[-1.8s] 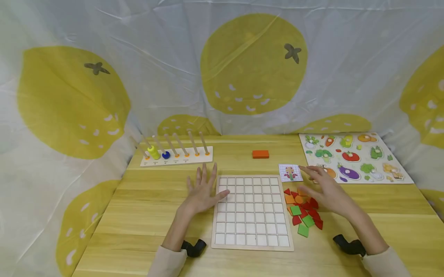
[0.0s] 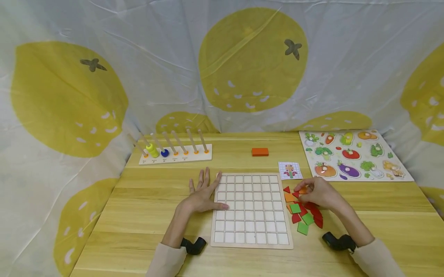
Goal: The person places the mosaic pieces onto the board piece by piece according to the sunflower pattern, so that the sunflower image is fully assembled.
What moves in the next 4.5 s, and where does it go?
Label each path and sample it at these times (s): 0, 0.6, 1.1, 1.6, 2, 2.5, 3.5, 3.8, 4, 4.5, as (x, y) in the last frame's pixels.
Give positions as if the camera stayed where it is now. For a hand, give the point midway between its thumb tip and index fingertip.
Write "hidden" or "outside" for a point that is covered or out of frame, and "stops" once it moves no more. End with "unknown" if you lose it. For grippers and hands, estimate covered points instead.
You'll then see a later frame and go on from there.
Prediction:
red triangle tile: (296, 194) (296, 194) (286, 188) (257, 186) stops
right hand: (293, 197) (293, 197) (282, 189) (253, 187) (253, 186) (252, 188) (287, 188) (290, 189) (297, 189) (300, 190)

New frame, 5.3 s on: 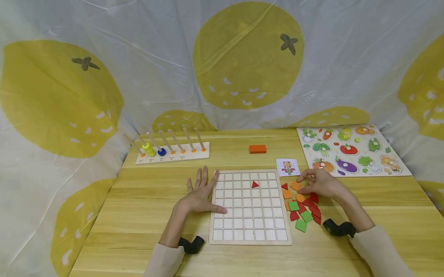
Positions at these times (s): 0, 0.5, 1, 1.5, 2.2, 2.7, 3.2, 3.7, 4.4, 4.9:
orange square tile: (296, 185) (293, 184) (292, 183) (266, 181) (248, 184) stops
right hand: (294, 188) (291, 187) (290, 186) (264, 183) (244, 186) (243, 185) (263, 177) (278, 184) stops

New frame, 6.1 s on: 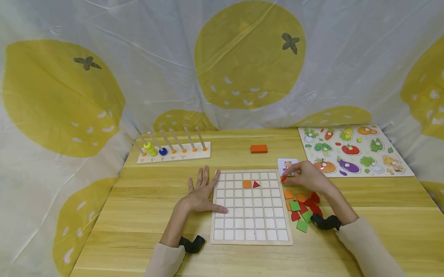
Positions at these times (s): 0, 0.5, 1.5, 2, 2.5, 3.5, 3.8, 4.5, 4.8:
red triangle tile: (284, 178) (240, 182) stops
right hand: (279, 181) (235, 184) (233, 186) (233, 185) (242, 181) (286, 191) (288, 191) (287, 191) (282, 188)

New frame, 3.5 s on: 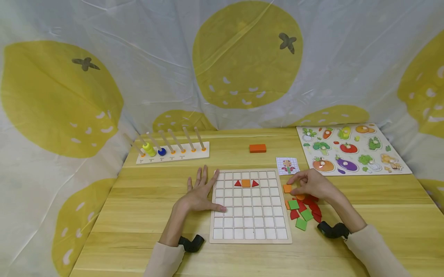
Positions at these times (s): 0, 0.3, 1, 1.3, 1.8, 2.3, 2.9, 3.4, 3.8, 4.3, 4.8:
orange square tile: (288, 189) (288, 188) (289, 187) (284, 185) (257, 188) stops
orange round tile: (300, 197) (300, 197) (300, 197) (300, 197) (300, 197) (300, 197) (300, 197) (300, 197) (300, 194) (295, 190) (288, 188)
right hand: (285, 190) (286, 190) (286, 189) (280, 187) (254, 190) (253, 190) (251, 190) (283, 186) (295, 195) (291, 193) (283, 191)

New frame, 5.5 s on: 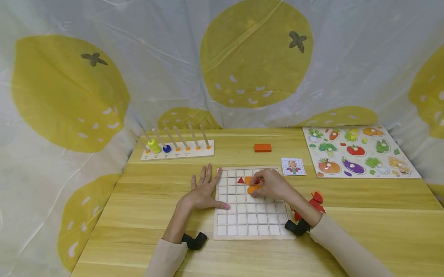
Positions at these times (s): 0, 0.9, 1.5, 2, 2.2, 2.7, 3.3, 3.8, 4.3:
orange square tile: (292, 205) (292, 205) (292, 205) (292, 205) (292, 205) (295, 205) (295, 196) (295, 192) (265, 188)
green square tile: (299, 205) (299, 205) (299, 205) (299, 205) (299, 206) (303, 205) (309, 204) stops
right hand: (247, 192) (245, 190) (253, 184) (291, 191) (289, 199) (294, 206) (293, 198) (291, 195) (264, 190)

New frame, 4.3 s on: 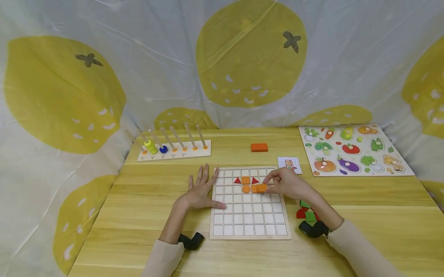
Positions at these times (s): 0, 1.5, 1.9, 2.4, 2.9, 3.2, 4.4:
orange square tile: (262, 188) (238, 189) stops
red triangle tile: hidden hidden hidden (301, 196) (300, 197) (291, 195) (293, 194)
right hand: (260, 189) (234, 190) (232, 190) (276, 180) (295, 198) (288, 199) (289, 198)

